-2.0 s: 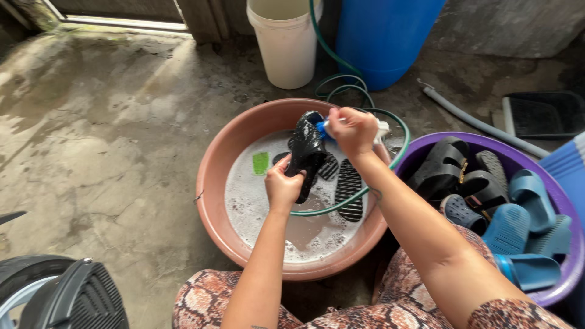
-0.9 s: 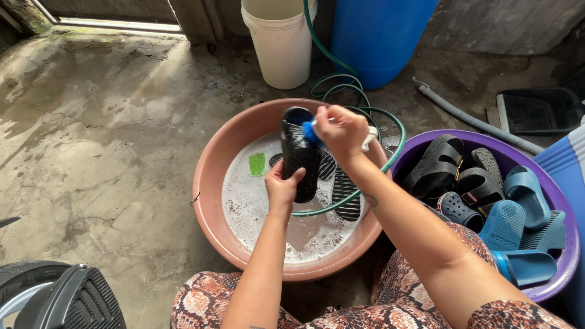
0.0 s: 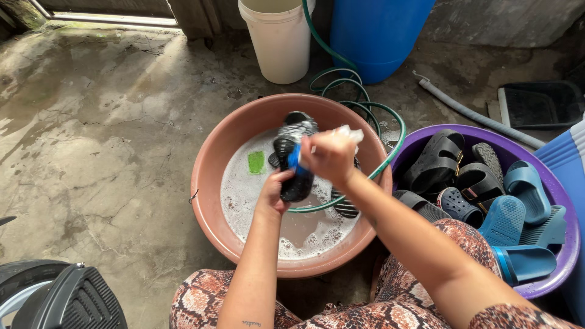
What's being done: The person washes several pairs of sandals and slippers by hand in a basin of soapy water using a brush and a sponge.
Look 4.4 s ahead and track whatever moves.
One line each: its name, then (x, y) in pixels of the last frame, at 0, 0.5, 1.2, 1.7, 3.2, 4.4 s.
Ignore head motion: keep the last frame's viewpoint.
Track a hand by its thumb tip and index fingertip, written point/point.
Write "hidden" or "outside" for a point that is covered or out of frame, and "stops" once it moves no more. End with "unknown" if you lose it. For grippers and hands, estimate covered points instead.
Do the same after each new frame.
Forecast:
black slide sandal with ribbed sole: (295, 156) (281, 151) (277, 154) (278, 154) (296, 160) (265, 153)
white scrub brush with blue bristles: (324, 150) (308, 170) (316, 168) (320, 161) (328, 157) (296, 185)
left hand: (293, 169)/(299, 164) (280, 163)/(289, 162) (282, 163)/(282, 157) (262, 155)/(278, 147) (277, 158)/(305, 155) (275, 160)/(279, 155)
right hand: (303, 139)/(313, 153) (287, 162)/(300, 173) (313, 145)/(319, 162) (304, 137)/(307, 146) (293, 142)/(306, 157) (285, 177)/(288, 174)

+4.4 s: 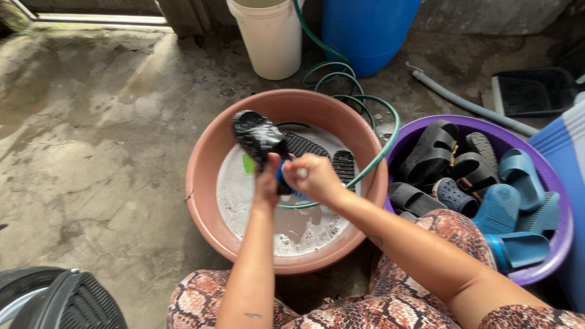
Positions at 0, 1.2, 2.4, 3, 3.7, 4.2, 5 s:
black slide sandal with ribbed sole: (263, 146) (288, 167) (285, 164) (279, 168) (304, 180) (304, 181) (290, 154)
white scrub brush with blue bristles: (294, 178) (329, 132) (320, 177) (310, 144) (332, 112) (328, 115) (319, 194)
left hand: (274, 153)/(278, 148) (279, 160)/(279, 157) (272, 157)/(268, 157) (255, 155)/(284, 152) (280, 153)/(322, 162) (279, 158)/(317, 164) (280, 145)/(271, 134)
right hand: (283, 170)/(286, 168) (325, 120)/(329, 114) (308, 154)/(304, 149) (307, 131)/(314, 123) (295, 129)/(303, 135) (295, 129)/(307, 136) (299, 155)/(295, 160)

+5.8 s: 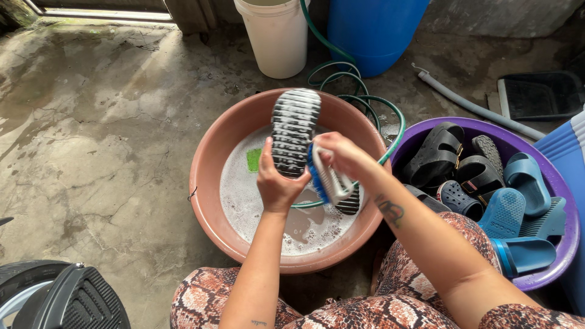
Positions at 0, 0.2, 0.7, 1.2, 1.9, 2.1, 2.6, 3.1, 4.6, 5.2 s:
black slide sandal with ribbed sole: (293, 133) (284, 127) (298, 132) (298, 106) (288, 123) (298, 125) (305, 108) (313, 133) (244, 205) (244, 205)
white scrub brush with blue bristles: (328, 174) (340, 132) (337, 102) (304, 113) (308, 132) (354, 99) (306, 112) (358, 90) (296, 227) (296, 227)
left hand: (310, 164)/(267, 139) (299, 162)/(258, 139) (316, 167)/(276, 141) (303, 146)/(272, 118) (285, 148)/(259, 128) (304, 162)/(275, 125) (303, 135)/(290, 112) (318, 162)/(291, 125) (307, 179)/(300, 182) (360, 178)/(359, 168)
right hand: (318, 132)/(315, 143) (322, 116)/(328, 119) (307, 117)/(314, 125) (268, 155)/(274, 154) (281, 163)/(279, 163) (328, 75)/(331, 89) (258, 133)/(269, 141) (320, 69)/(321, 78) (336, 178)/(333, 180) (419, 184)/(425, 178)

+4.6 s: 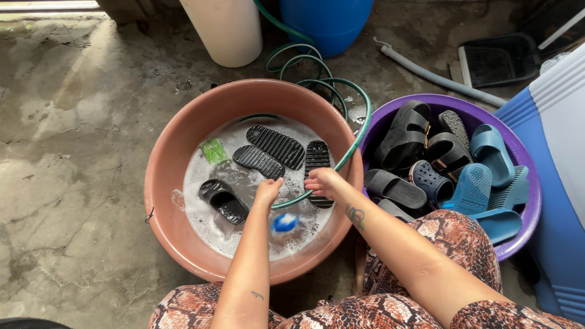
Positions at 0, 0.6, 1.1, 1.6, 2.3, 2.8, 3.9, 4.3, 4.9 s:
white scrub brush with blue bristles: (285, 222) (285, 222) (285, 222) (285, 222) (285, 222) (285, 222) (260, 243) (280, 247) (309, 213)
gray slide sandal: (395, 189) (395, 189) (390, 186) (404, 148) (268, 175) (265, 212) (255, 219) (256, 220) (249, 209)
left hand: (282, 178)/(275, 181) (335, 171)/(333, 161) (387, 200)/(388, 186) (384, 182)/(381, 160) (268, 182)/(255, 171) (257, 220)/(262, 208) (259, 223)/(245, 221) (253, 231)/(245, 227) (255, 216)/(239, 209)
right hand: (311, 174)/(309, 175) (394, 168)/(400, 161) (401, 193)/(404, 185) (405, 166)/(420, 158) (280, 196)/(280, 186) (285, 218)/(266, 205) (270, 254)/(276, 239) (291, 262)/(284, 241) (298, 223)/(298, 217)

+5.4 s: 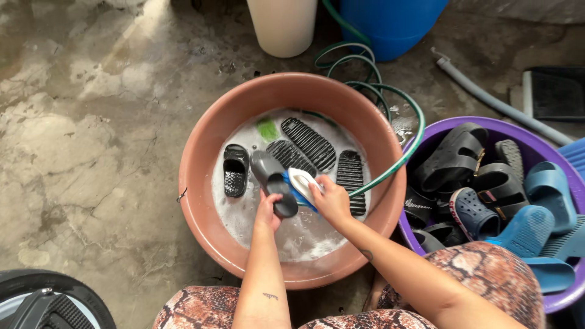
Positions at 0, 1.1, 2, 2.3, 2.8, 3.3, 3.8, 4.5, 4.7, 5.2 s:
white scrub brush with blue bristles: (303, 187) (304, 180) (349, 166) (351, 165) (353, 165) (353, 160) (347, 158) (324, 204) (335, 171) (337, 186)
gray slide sandal: (273, 183) (285, 148) (308, 188) (310, 189) (312, 192) (314, 193) (310, 192) (278, 157) (293, 154) (307, 156)
left hand: (279, 195)/(269, 181) (272, 164)/(300, 157) (298, 186)/(300, 184) (307, 188)/(301, 183) (319, 189)/(306, 188) (316, 190)/(302, 186) (312, 194)/(307, 183) (257, 167)/(293, 160) (276, 164)/(306, 157) (283, 166)/(316, 165)
right hand: (311, 185)/(316, 183) (313, 166)/(312, 162) (314, 193)/(327, 157) (319, 189)/(323, 169) (322, 183)/(328, 168) (322, 186)/(327, 161) (320, 178)/(327, 162) (295, 190)/(308, 203) (306, 148)/(316, 164) (307, 177)/(314, 186)

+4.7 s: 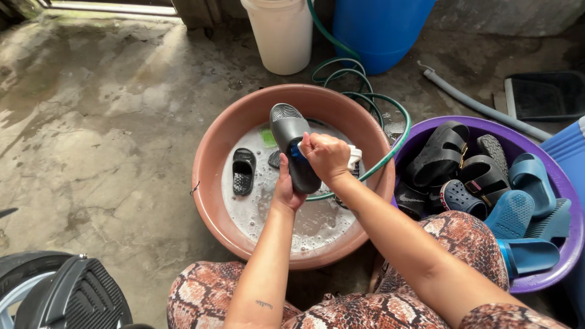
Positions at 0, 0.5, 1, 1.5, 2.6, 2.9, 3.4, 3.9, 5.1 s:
white scrub brush with blue bristles: (327, 152) (327, 161) (331, 175) (316, 185) (308, 168) (294, 174) (276, 172) hidden (274, 178)
gray slide sandal: (294, 147) (306, 149) (303, 147) (282, 150) (286, 160) (266, 154) (251, 145) (265, 143) (287, 154)
green scouring sponge: (268, 138) (268, 138) (268, 138) (268, 138) (268, 138) (268, 138) (268, 138) (290, 131) (296, 175)
left hand: (279, 155)/(306, 151) (285, 158)/(314, 157) (284, 158)/(312, 156) (269, 161)/(294, 156) (288, 173)/(294, 170) (270, 165)/(276, 163) (254, 152)/(258, 152) (263, 151)/(252, 144) (302, 187)/(292, 161)
right hand: (304, 137)/(312, 151) (304, 159)/(310, 168) (309, 172)/(320, 183) (313, 176)/(315, 183) (309, 172)/(300, 166) (293, 161)/(282, 160) (286, 158)/(283, 160) (297, 130)/(301, 123) (309, 188)/(292, 169)

